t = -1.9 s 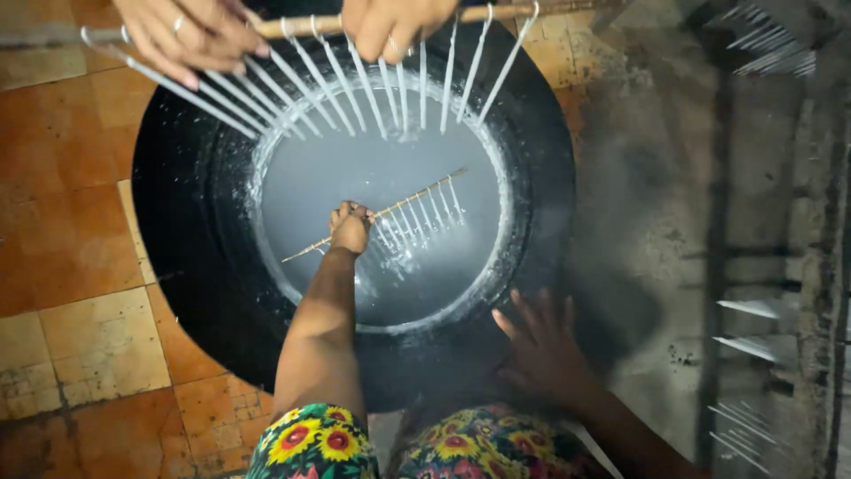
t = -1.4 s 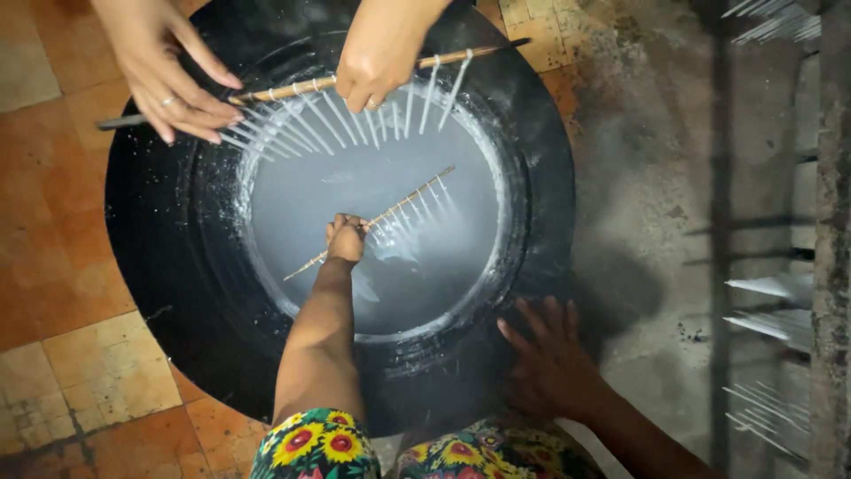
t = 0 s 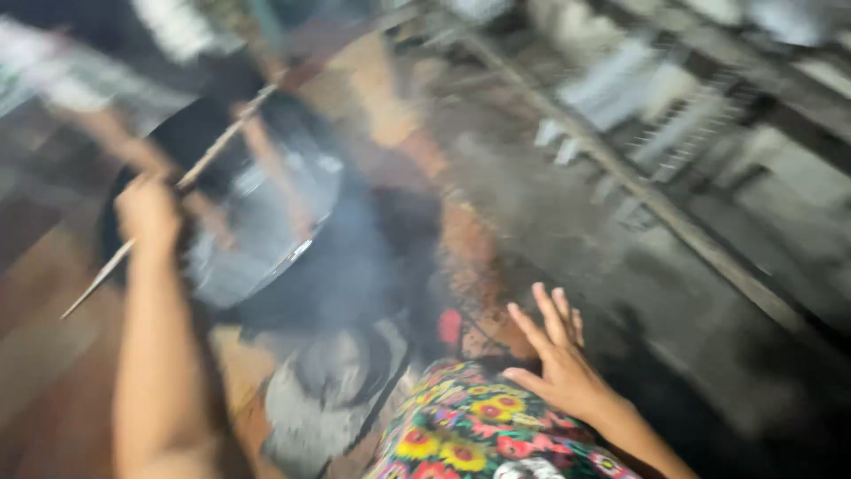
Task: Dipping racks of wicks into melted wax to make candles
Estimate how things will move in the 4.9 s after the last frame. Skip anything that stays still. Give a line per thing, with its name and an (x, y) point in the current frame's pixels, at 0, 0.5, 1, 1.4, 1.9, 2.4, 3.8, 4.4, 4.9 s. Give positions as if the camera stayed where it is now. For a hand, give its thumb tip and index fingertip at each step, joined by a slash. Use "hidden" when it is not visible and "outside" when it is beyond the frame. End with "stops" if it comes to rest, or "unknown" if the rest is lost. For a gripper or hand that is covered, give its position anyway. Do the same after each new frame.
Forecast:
wooden rod with hanging wax-coated wicks: (179, 189) (280, 87) outside outside outside outside outside outside outside
right hand: (508, 373)/(513, 309) (565, 355)/(583, 305) (594, 271)/(608, 227) (668, 242)/(685, 201) (801, 164)/(809, 131) outside outside outside outside

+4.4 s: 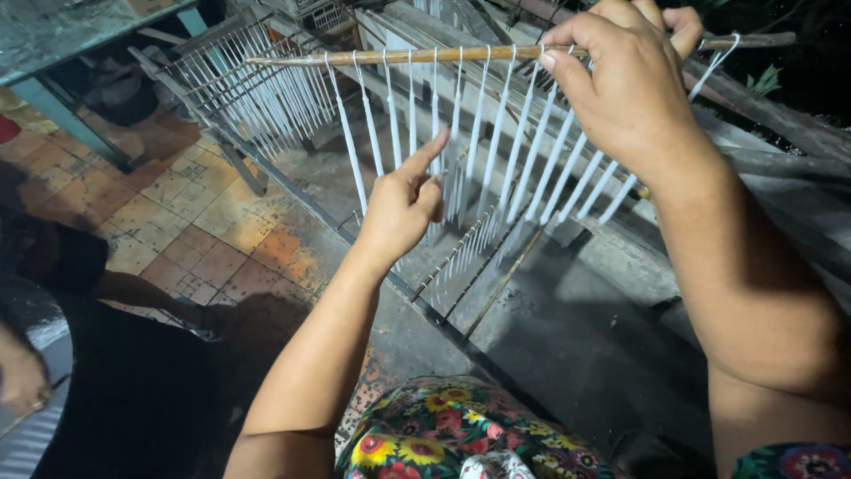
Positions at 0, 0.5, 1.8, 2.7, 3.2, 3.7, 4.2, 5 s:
wooden rod with hanging wax-coated wicks: (505, 53) (498, 46) (404, 110) (407, 98) (422, 139) (422, 201) (416, 210) (416, 210)
wooden rod with hanging wax-coated wicks: (423, 198) (423, 198) (423, 198) (423, 198) (423, 198) (423, 198) (450, 208) (449, 212)
left hand: (433, 183)/(445, 131) (423, 266)/(424, 263) (355, 145)/(348, 143) (374, 124)/(375, 118) (380, 183)/(374, 182) (398, 244)/(400, 243) (408, 253)/(407, 253) (422, 278)/(416, 268)
right hand: (547, 55)/(546, 46) (550, 52)/(551, 45) (430, 216)/(423, 186) (446, 267)/(442, 241) (534, 324)/(541, 302) (567, 346)/(573, 327) (583, 352)/(588, 332) (591, 350)/(598, 331)

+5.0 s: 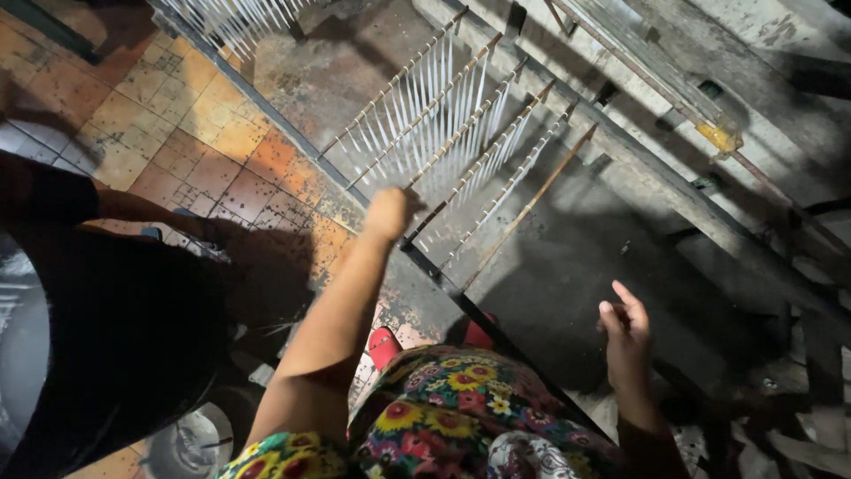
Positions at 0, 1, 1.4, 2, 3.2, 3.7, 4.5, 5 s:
wooden rod with hanging wax-coated wicks: (459, 136) (224, 95) outside outside outside outside outside outside
left hand: (425, 210)/(419, 198) (106, 213)/(107, 196) outside outside outside outside outside outside
right hand: (605, 303)/(616, 282) outside (147, 154)/(77, 100) outside outside (84, 343)/(90, 345) (117, 359)/(109, 353) (123, 356)/(115, 350)

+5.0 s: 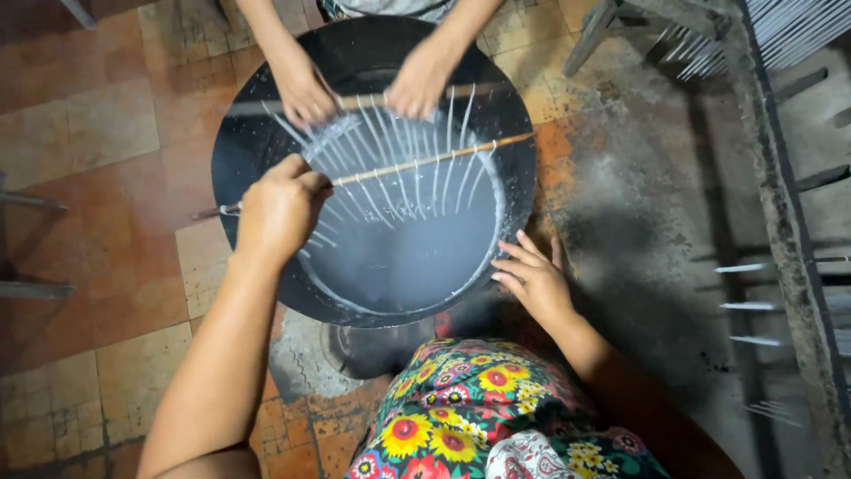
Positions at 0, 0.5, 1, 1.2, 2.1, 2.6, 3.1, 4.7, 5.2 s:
wooden rod with hanging wax-coated wicks: (366, 176) (395, 220) (400, 199) (401, 203) (398, 192) (381, 141) (353, 73) (265, 54) (337, 67)
left hand: (328, 194)/(324, 190) (366, 230)/(366, 230) (373, 204)/(380, 210) (378, 210)/(382, 213) (379, 201)/(380, 200) (338, 148)/(333, 152) (301, 99)/(286, 91) unknown
right hand: (495, 278)/(493, 268) (509, 243)/(499, 242) (498, 249)/(487, 244) (498, 249)/(491, 245) (497, 234)/(486, 229) (537, 119)/(533, 108) (582, 13)/outside outside outside

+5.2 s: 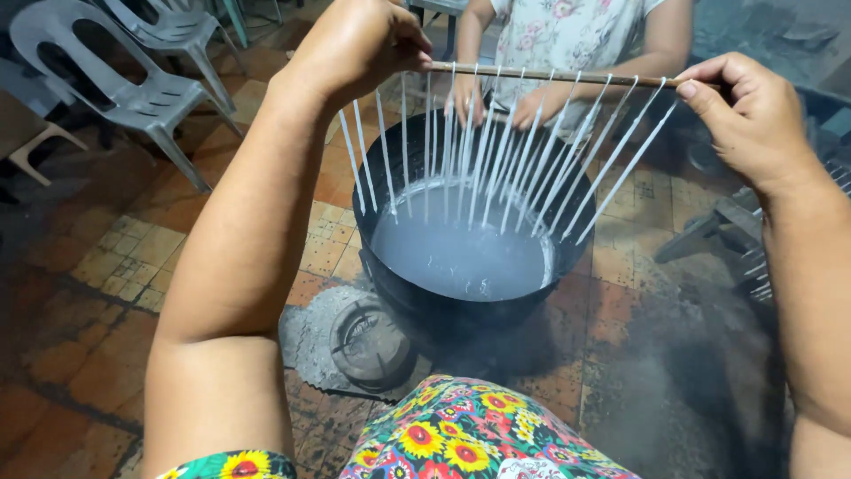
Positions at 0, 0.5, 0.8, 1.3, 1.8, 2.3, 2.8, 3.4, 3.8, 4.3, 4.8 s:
wooden rod with hanging wax-coated wicks: (485, 71) (483, 83) (502, 84) (501, 89) (502, 91) (517, 89) (498, 104) (509, 148) (461, 241) (456, 268) (459, 264)
left hand: (426, 63)/(428, 60) (406, 77)/(415, 73) (444, 69)/(449, 74) (463, 77)/(473, 65) (425, 103)/(435, 100) (454, 94)/(460, 117) (433, 109)/(429, 106) (438, 145)/(441, 141) (431, 225)/(428, 227) (433, 259)/(433, 265) (434, 252)/(435, 261)
right hand: (684, 86)/(684, 82) (684, 97)/(685, 91) (687, 99)/(689, 96) (680, 97)/(680, 94) (677, 94)/(678, 89) (698, 229)/(733, 209) (504, 323)/(504, 309) (507, 316)/(509, 324) (494, 299)/(503, 316) (501, 284)/(504, 299) (500, 286)/(503, 302)

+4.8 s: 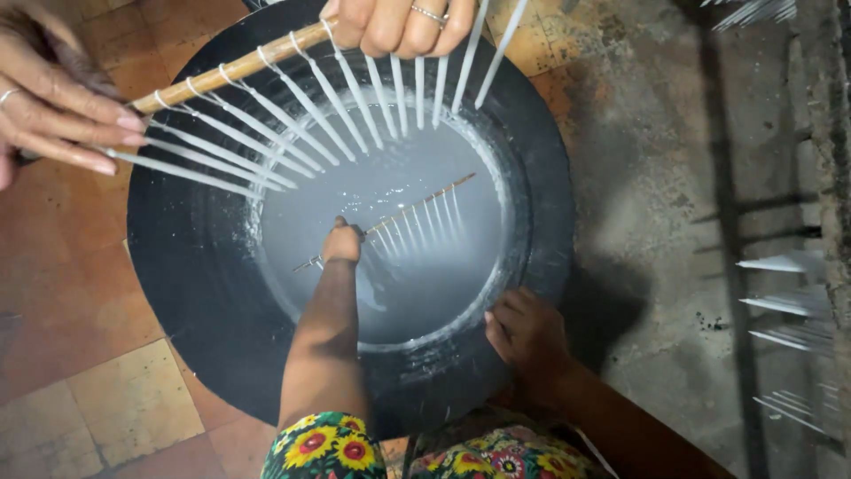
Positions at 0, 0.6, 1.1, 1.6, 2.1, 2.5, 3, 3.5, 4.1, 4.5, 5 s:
wooden rod with hanging wax-coated wicks: (386, 221) (382, 260) (388, 307) (461, 356) (490, 366) (487, 389) (378, 269) (397, 267) (391, 228) (391, 235) (388, 247)
left hand: (350, 232)/(359, 237) (340, 283)/(345, 280) (283, 342)/(230, 324) outside outside outside (325, 320)/(289, 306) (369, 284)/(371, 280) (377, 237)/(375, 236) (381, 246)/(377, 244) (338, 273)/(314, 269)
right hand: (487, 314)/(501, 325) (505, 286)/(502, 279) (567, 279)/(545, 221) (641, 282)/(654, 243) (682, 282)/(675, 226) (660, 303)/(685, 255) (596, 372)/(645, 327) (539, 291)/(558, 256) (521, 295)/(521, 268) (521, 287)/(516, 257) (500, 353)/(493, 333)

